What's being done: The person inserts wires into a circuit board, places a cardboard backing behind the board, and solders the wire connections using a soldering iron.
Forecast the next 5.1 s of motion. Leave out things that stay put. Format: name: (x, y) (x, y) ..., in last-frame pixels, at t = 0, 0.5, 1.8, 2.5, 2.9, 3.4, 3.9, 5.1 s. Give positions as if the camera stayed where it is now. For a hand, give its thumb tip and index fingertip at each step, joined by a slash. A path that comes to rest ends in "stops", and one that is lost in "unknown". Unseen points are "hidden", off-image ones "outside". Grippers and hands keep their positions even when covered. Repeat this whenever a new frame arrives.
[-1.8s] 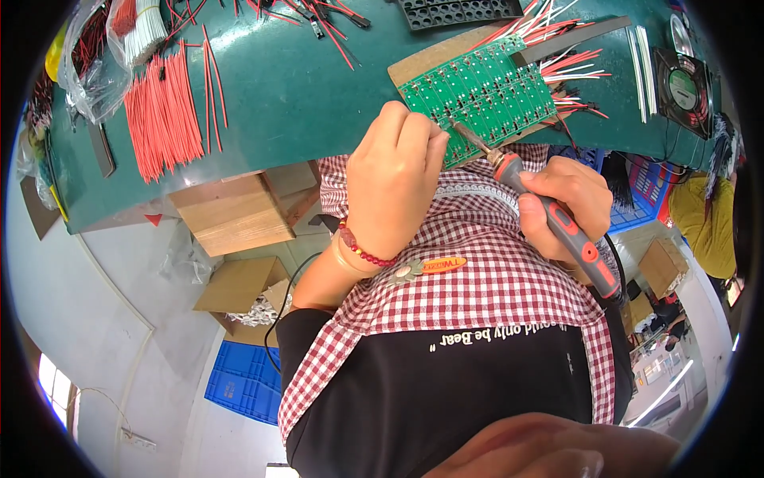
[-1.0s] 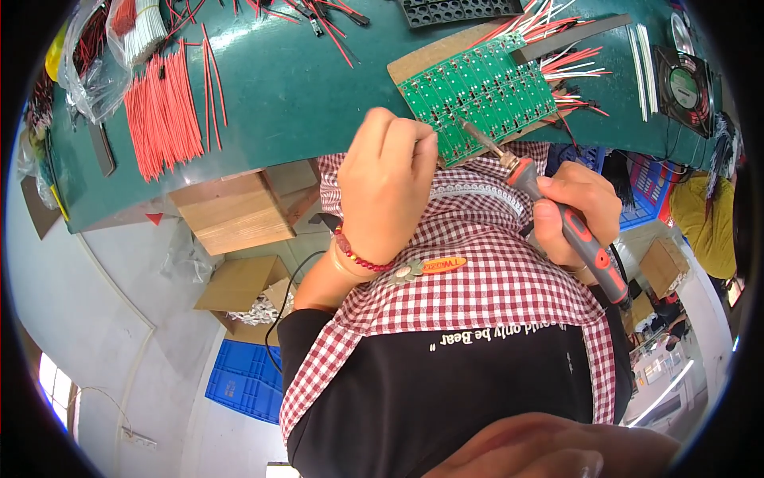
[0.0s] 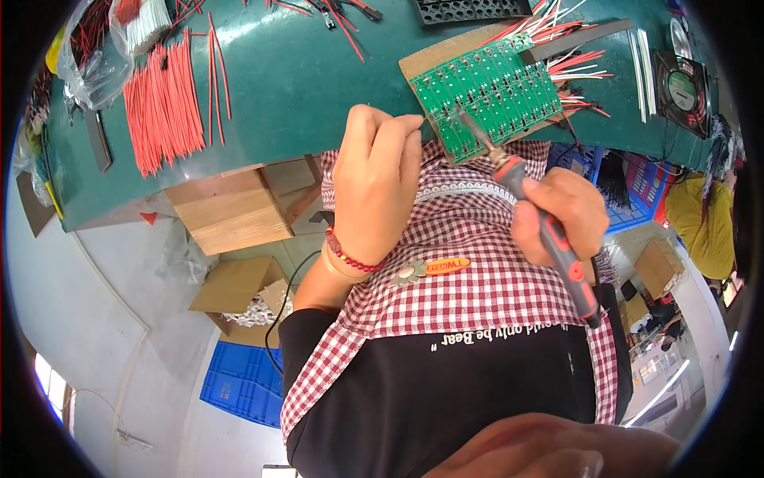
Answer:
grey and orange soldering iron: (534, 208) (538, 203) (564, 206) (542, 228) (536, 236) (552, 226) (546, 229) (573, 219)
thin solder wire: (434, 116) (438, 127) (436, 140) (447, 155) (452, 154) (468, 152) (473, 147) (465, 135)
left hand: (412, 133)/(408, 131) (424, 138)/(415, 141) (413, 151)/(407, 152) (418, 162)/(421, 162) (432, 164)/(430, 163) (453, 158)/(437, 162) (455, 148)/(450, 149) (450, 147)/(443, 148)
right hand: (513, 201)/(525, 183) (521, 195)/(529, 177) (548, 210)/(560, 189) (523, 225)/(532, 210) (517, 226)/(526, 215) (535, 220)/(546, 209) (528, 219)/(536, 207) (557, 215)/(567, 202)

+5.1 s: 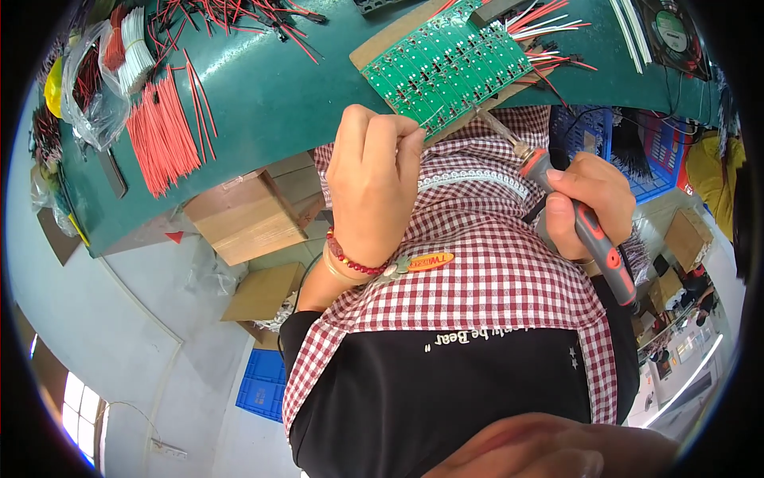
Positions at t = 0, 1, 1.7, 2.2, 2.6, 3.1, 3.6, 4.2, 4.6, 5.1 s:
grey and orange soldering iron: (563, 194) (548, 191) (565, 190) (555, 193) (582, 182) (568, 184) (587, 176) (586, 178) (582, 175) (593, 172)
thin solder wire: (431, 118) (456, 119) (454, 118) (468, 111) (465, 107) (478, 100) (476, 101) (476, 103) (487, 96) (491, 100)
left hand: (419, 134)/(407, 136) (440, 129)/(432, 134) (436, 128)/(430, 124) (447, 113)/(447, 110) (446, 117)/(436, 114) (461, 104)/(451, 105) (456, 112)/(446, 109) (457, 108)/(447, 109) (465, 101)/(460, 101) (471, 108)/(462, 103)
right hand: (545, 192)/(552, 175) (530, 190)/(534, 172) (548, 187)/(557, 167) (538, 187)/(545, 170) (569, 179)/(576, 160) (552, 179)/(558, 160) (569, 177)/(588, 158) (569, 171)/(583, 155) (566, 171)/(578, 151) (579, 168)/(594, 153)

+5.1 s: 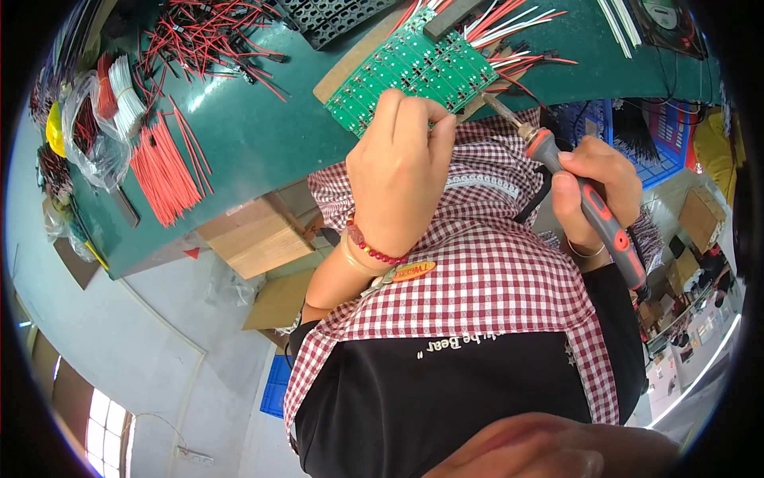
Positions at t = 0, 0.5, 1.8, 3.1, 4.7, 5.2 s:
grey and orange soldering iron: (569, 177) (561, 178) (587, 166) (591, 162) (591, 76) (527, 18)
thin solder wire: (460, 111) (467, 100) (471, 95) (464, 85) hidden hidden
left hand: (442, 121)/(430, 119) (449, 109)/(441, 111) (451, 102)/(443, 104) (449, 93)/(439, 92) unknown
right hand: (555, 173)/(569, 157) (543, 173)/(555, 155) (577, 166)/(592, 150) (579, 158)/(592, 140) (557, 92)/(570, 73) (501, 27)/(490, 10)

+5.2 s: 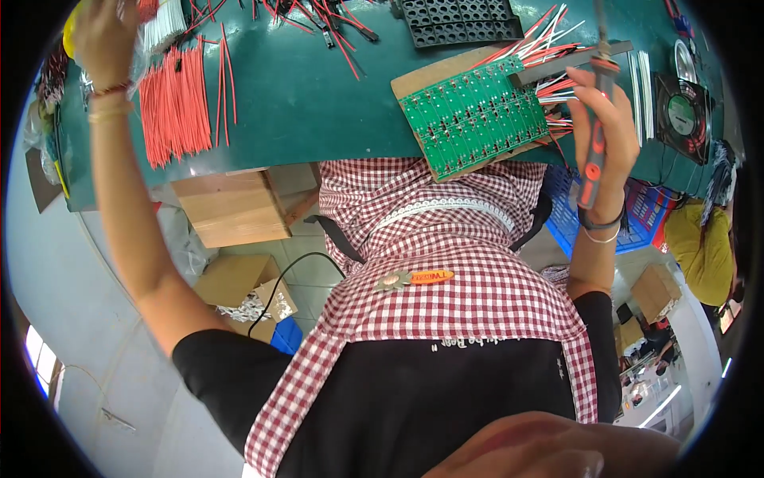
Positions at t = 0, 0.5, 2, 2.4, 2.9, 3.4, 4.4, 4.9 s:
grey and orange soldering iron: (600, 102) (566, 74) (504, 88) (507, 72) (512, 79) (519, 74) (544, 67) (556, 59)
green circuit board with wires: (474, 117) (474, 117) (449, 107) (446, 90) (437, 96) (438, 89) (441, 59) (435, 47)
dark flat metal bar: (571, 61) (581, 59) (594, 13) stops
right hand: (575, 98)/(580, 85) (546, 74)/(543, 60) (480, 168)/(485, 97) (475, 142)/(480, 65) (474, 146)/(478, 66) (479, 155)/(484, 64) (493, 94)/(509, 35) (540, 113)/(541, 54)

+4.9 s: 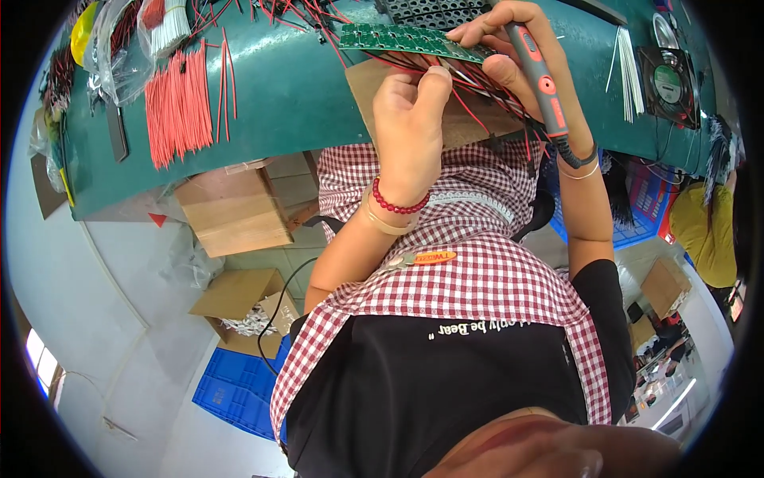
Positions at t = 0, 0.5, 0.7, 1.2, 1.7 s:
grey and orange soldering iron: (521, 33) (522, 26) (527, 25) (614, 32) (571, 41)
green circuit board with wires: (414, 42) (415, 37) (424, 35) (433, 49) (429, 55)
left hand: (436, 67)/(440, 72) (444, 55)/(453, 59) (445, 56)/(448, 51) (454, 76)/(459, 80) (448, 85)/(456, 80)
right hand: (513, 87)/(505, 31) (498, 57)/(490, 11) (517, 54)/outside (618, 25)/outside (569, 23)/(564, 32)

